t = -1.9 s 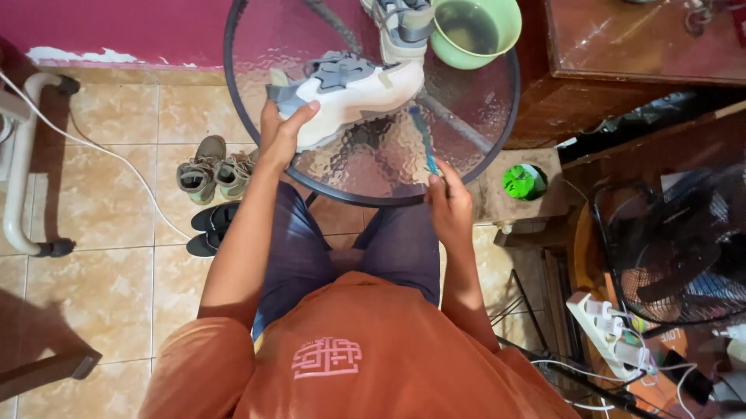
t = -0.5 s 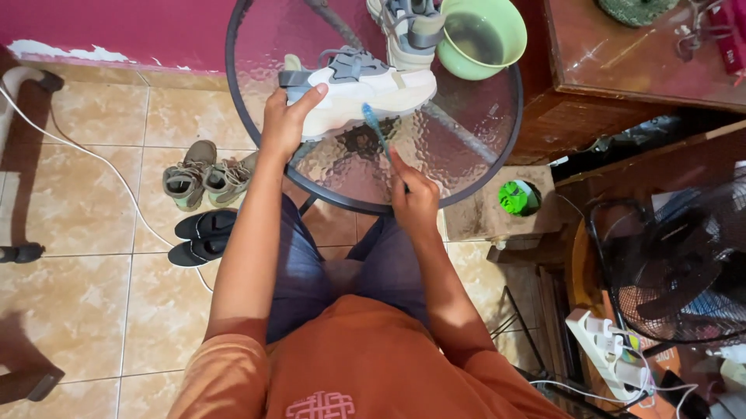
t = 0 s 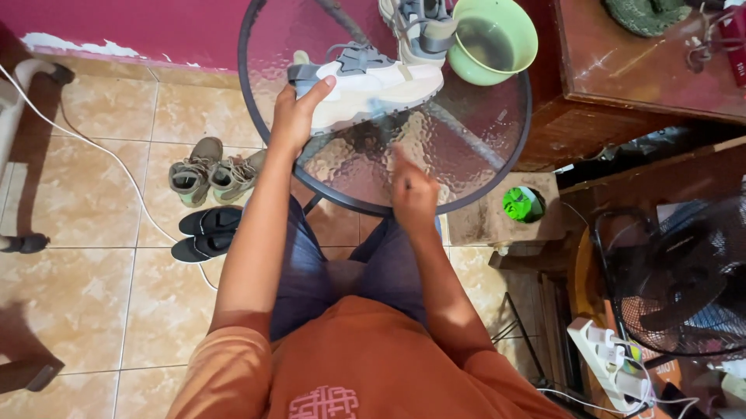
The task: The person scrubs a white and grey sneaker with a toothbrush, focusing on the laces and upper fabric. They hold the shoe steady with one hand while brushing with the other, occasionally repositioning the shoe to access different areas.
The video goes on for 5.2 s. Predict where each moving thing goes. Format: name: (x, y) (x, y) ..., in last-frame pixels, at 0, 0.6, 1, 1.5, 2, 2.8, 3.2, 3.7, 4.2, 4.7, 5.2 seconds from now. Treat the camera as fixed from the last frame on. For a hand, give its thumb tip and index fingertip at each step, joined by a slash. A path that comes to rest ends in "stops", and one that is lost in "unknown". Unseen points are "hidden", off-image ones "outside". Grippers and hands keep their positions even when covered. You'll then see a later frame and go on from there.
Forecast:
white and grey sneaker: (364, 87) (365, 85) (369, 104) (372, 107) stops
blue toothbrush: (392, 140) (385, 138) (424, 121) (395, 128) (410, 128) (405, 126) (382, 138) (418, 139) (402, 137) (409, 139) (376, 135)
left hand: (328, 80)/(320, 80) (329, 81)/(318, 84) (343, 108)/(320, 91) (346, 117)/(321, 96) (349, 120)/(323, 96) (348, 124)/(323, 99) (348, 124)/(321, 96) (350, 126)/(323, 96) (348, 123)/(321, 95) (349, 125)/(322, 96) (335, 110)/(324, 103)
right hand: (400, 166)/(402, 191) (400, 166)/(397, 143) (426, 155)/(429, 136) (405, 161)/(405, 138) (415, 164)/(414, 140) (408, 163)/(410, 142) (397, 172)/(390, 148) (421, 172)/(416, 150) (412, 168)/(410, 151) (418, 169)/(418, 149) (390, 171)/(383, 146)

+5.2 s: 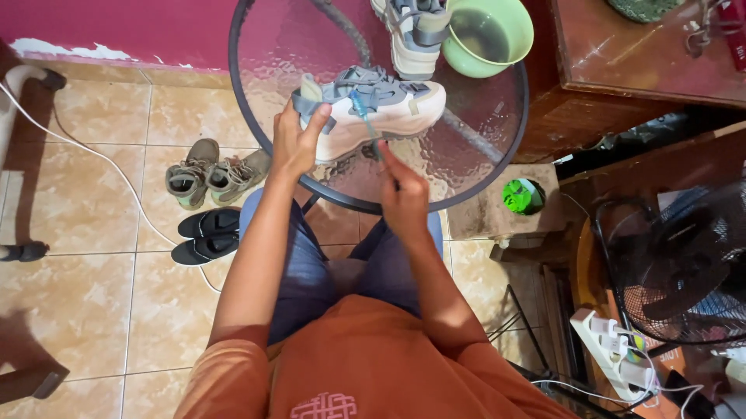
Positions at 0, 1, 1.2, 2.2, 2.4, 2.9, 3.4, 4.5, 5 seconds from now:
white and grey sneaker: (368, 107) (366, 105) (364, 104) (368, 112) (367, 111) (369, 111) (371, 114) (352, 101) (350, 100)
blue toothbrush: (372, 133) (350, 143) (350, 134) (362, 142) (378, 140) (418, 131) (413, 132) (384, 127) (406, 121)
left hand: (329, 108)/(318, 102) (309, 98)/(317, 112) (302, 99)/(314, 114) (339, 112)/(319, 110) (333, 109)/(318, 113) (329, 110)/(322, 108) (334, 108)/(326, 107) (308, 94)/(302, 96) (302, 85)/(293, 73)
right hand: (387, 169)/(380, 144) (372, 170)/(360, 148) (371, 166)/(362, 141) (380, 174)/(371, 153) (391, 173)/(385, 151) (422, 168)/(422, 147) (418, 165)/(419, 142) (393, 156)/(390, 135) (414, 150)/(416, 139)

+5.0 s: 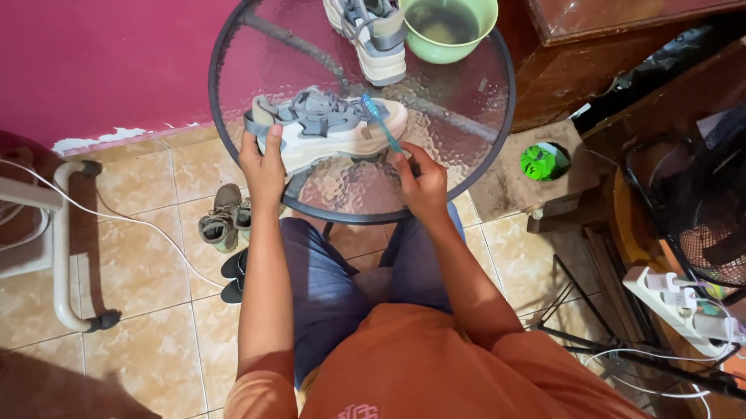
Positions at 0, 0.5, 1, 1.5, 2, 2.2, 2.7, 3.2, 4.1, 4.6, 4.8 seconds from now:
blue toothbrush: (386, 130) (384, 135) (388, 135) (371, 143) (375, 144) (381, 143) (363, 135) (355, 123) (348, 143) (358, 147) (367, 134)
left hand: (277, 126)/(268, 116) (270, 113)/(261, 101) (269, 122)/(262, 105) (276, 117)/(250, 96) (336, 94)/(303, 133) (329, 105)/(309, 134) (316, 126)/(316, 134) (317, 140)/(313, 143) (320, 145)/(314, 150) (325, 139)/(313, 152) (325, 139)/(313, 152)
right hand: (401, 155)/(399, 145) (397, 158)/(399, 143) (408, 169)/(398, 143) (387, 169)/(382, 148) (394, 174)/(386, 148) (395, 170)/(392, 149) (380, 165)/(375, 147) (376, 155)/(368, 136) (374, 170)/(361, 151) (378, 174)/(368, 155) (387, 164)/(380, 146)

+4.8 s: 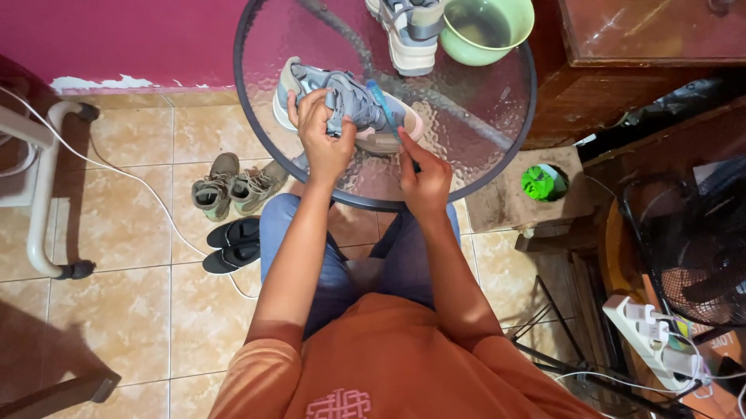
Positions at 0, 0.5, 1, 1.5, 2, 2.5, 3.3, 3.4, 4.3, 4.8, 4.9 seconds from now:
blue toothbrush: (390, 118) (367, 113) (360, 110) (367, 121) (370, 125) (364, 137) (358, 119) (358, 126) (365, 118) (364, 119) (361, 129)
left hand: (346, 116)/(332, 127) (343, 116)/(332, 129) (340, 117)/(332, 128) (342, 117)/(334, 126) (341, 114)/(335, 122) (337, 116)/(335, 125) (333, 114)/(335, 123) (332, 113)/(336, 121) (331, 102)/(337, 115) (330, 97)/(338, 100) (328, 100)/(336, 102)
right hand: (404, 150)/(401, 132) (383, 147)/(378, 127) (375, 138)/(368, 122) (384, 153)/(378, 132) (385, 159)/(380, 141) (373, 166)/(370, 148) (371, 154)/(368, 136) (367, 159)/(366, 141) (375, 151)/(371, 129) (378, 150)/(373, 131) (376, 159)/(371, 142)

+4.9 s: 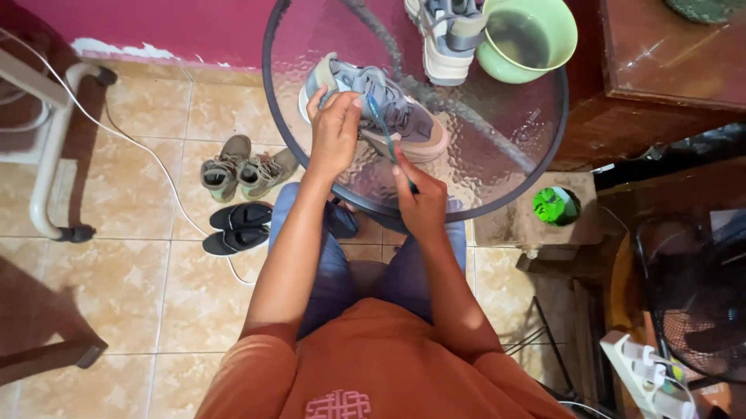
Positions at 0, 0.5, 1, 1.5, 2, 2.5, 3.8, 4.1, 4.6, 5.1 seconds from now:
white and grey sneaker: (373, 108) (370, 113) (368, 114) (369, 116) (371, 119) (369, 118) (376, 119) (379, 121) stops
blue toothbrush: (387, 136) (393, 142) (395, 146) (396, 152) (402, 147) (403, 153) (400, 119) (413, 139) stops
left hand: (357, 101)/(364, 104) (355, 101)/(367, 105) (359, 102)/(368, 102) (360, 105)/(370, 101) (364, 106)/(371, 100) (372, 109)/(371, 99) (370, 108)/(369, 96) (377, 113)/(371, 95) (378, 110)/(365, 89) (385, 111)/(369, 88)
right hand: (398, 169)/(396, 152) (403, 175)/(403, 153) (406, 178)/(404, 156) (408, 184)/(407, 163) (414, 176)/(413, 158) (414, 179)/(414, 162) (409, 149)/(409, 131) (425, 168)/(426, 150) stops

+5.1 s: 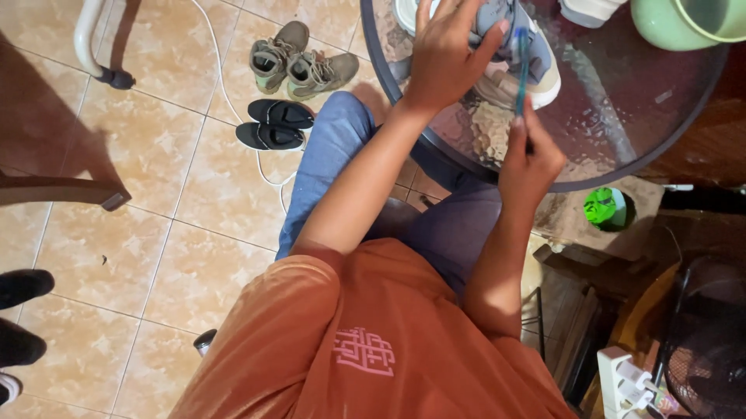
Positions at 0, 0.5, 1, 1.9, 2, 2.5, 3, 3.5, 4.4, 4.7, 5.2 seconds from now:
white and grey sneaker: (492, 44) (488, 39) (493, 28) (495, 22) (494, 22) (494, 21) (491, 22) (491, 19) outside outside outside
blue toothbrush: (521, 83) (523, 93) (512, 93) (543, 74) (547, 58) (548, 65) (547, 69) (546, 70) (583, 58) (569, 64) (578, 60)
left hand: (505, 28)/outside (483, 22)/(485, 15) (504, 23)/(476, 31) (500, 25)/(476, 35) (499, 26)/(477, 34) (503, 28)/(468, 41) (502, 28)/(469, 41) (503, 30)/(473, 34) (536, 30)/outside (508, 44)/outside (477, 71)/outside
right hand: (521, 120)/(530, 97) (522, 128)/(530, 110) (511, 132)/(522, 109) (539, 109)/(546, 90) (542, 95)/(548, 74) (541, 99)/(547, 75) (550, 109)/(552, 87) (548, 102)/(552, 79) (575, 100)/(579, 83) (561, 101)/(569, 85) (566, 100)/(569, 87)

